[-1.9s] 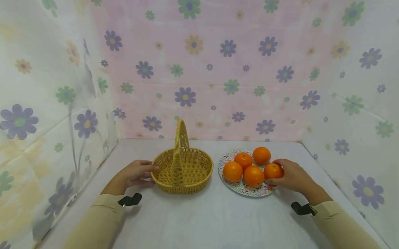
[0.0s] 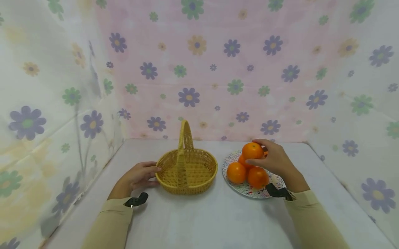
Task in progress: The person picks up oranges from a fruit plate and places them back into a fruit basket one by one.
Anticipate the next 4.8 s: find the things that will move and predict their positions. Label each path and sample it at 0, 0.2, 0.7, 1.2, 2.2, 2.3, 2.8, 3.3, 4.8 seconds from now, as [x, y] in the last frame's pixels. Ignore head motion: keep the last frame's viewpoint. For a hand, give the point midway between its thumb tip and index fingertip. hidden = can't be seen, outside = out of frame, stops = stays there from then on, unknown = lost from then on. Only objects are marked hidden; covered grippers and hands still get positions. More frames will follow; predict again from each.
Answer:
orange: [252, 153] [243, 151] [226, 154] [216, 159] [203, 168] [202, 168] [201, 171] stops
right hand: [245, 150] [235, 150] [218, 152] [209, 159] [197, 167] [196, 168] [196, 170] [196, 171] [201, 166]

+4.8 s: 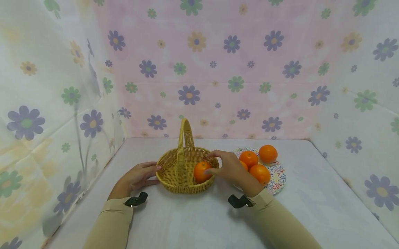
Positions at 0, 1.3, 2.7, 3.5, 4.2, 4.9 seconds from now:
orange: [249, 159] [249, 159] [247, 159] [248, 155] [243, 148] [226, 144]
right hand: [202, 164] [235, 145] [241, 156] [242, 151] [237, 144] [220, 140]

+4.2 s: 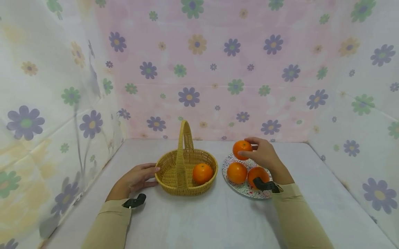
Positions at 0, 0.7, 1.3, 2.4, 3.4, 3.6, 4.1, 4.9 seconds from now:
orange: [243, 150] [225, 146] [215, 146] [195, 156] [188, 164] [187, 166] [184, 171] [183, 175]
right hand: [237, 146] [220, 142] [210, 142] [190, 153] [182, 163] [181, 165] [180, 168] [179, 172]

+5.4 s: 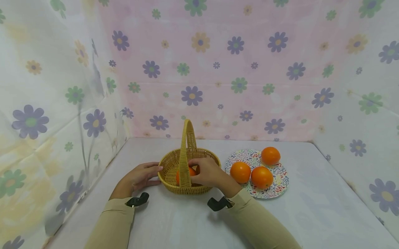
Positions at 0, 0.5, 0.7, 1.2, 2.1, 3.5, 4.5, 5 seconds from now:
right hand: [182, 173] [182, 174] [182, 174] [181, 173] [196, 168] [227, 165] [230, 172] [231, 168]

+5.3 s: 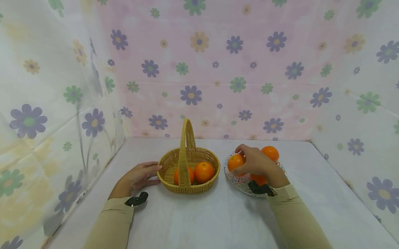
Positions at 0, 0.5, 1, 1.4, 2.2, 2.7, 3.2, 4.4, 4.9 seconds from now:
orange: [237, 165] [235, 160] [227, 157] [221, 153] [208, 150] [197, 149] [193, 153] [193, 158] [193, 160]
right hand: [229, 163] [226, 157] [220, 156] [214, 153] [201, 148] [191, 148] [186, 152] [185, 158] [186, 159]

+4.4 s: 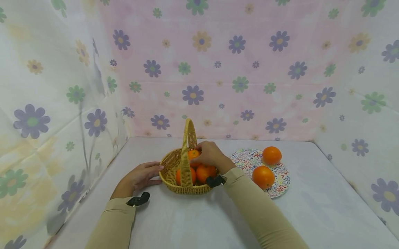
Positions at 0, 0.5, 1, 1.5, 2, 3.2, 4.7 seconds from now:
orange: [272, 156] [272, 156] [272, 156] [272, 156] [272, 156] [271, 155] [264, 147]
right hand: [187, 158] [187, 160] [189, 157] [200, 150] [223, 146] [262, 151] [258, 145]

